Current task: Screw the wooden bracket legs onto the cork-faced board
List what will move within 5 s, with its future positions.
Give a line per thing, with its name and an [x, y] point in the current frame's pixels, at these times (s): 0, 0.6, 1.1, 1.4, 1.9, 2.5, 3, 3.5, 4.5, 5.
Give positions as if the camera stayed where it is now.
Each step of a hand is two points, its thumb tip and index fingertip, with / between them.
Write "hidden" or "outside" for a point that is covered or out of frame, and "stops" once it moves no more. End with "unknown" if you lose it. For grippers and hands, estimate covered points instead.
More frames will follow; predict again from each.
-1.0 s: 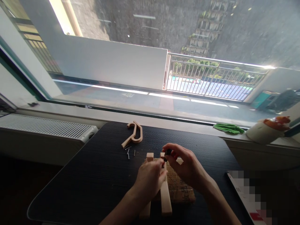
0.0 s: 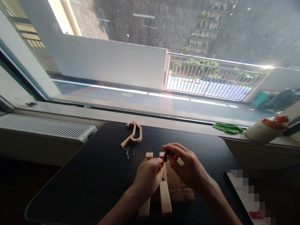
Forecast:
right hand: [170, 158]/[163, 150] [170, 157]/[163, 149] [167, 158]/[165, 151] [169, 156]/[163, 150] [170, 158]/[167, 154] [170, 157]/[163, 152] [171, 158]/[168, 155] [169, 158]/[169, 154] [168, 158]/[165, 150] [169, 157]/[163, 149]

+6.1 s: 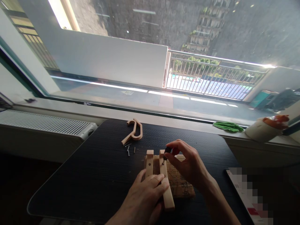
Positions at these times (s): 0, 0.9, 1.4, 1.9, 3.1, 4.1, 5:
right hand: [168, 155]/[166, 148] [171, 154]/[165, 146] [172, 155]/[165, 146] [170, 156]/[168, 148] [169, 157]/[164, 148] [172, 155]/[164, 146] [174, 154]/[166, 145]

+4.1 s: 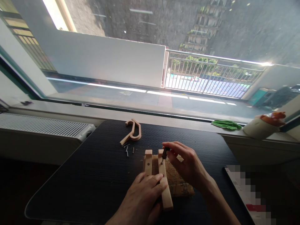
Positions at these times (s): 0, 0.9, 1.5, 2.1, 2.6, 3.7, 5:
right hand: [170, 154]/[162, 146] [172, 154]/[164, 145] [170, 155]/[164, 144] [167, 156]/[168, 149] [171, 153]/[162, 145] [167, 157]/[168, 151] [168, 155]/[163, 149]

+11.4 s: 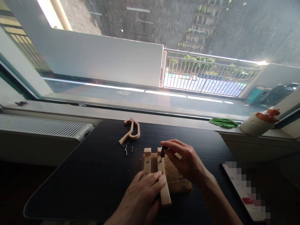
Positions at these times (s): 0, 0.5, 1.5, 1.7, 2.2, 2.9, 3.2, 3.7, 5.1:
left hand: [156, 199]/[170, 183] [156, 198]/[169, 182] [161, 201]/[172, 184] [160, 200]/[172, 183] [160, 201]/[171, 182] [161, 201]/[172, 183] [162, 200]/[172, 183] [161, 200]/[172, 183] [158, 202]/[172, 183]

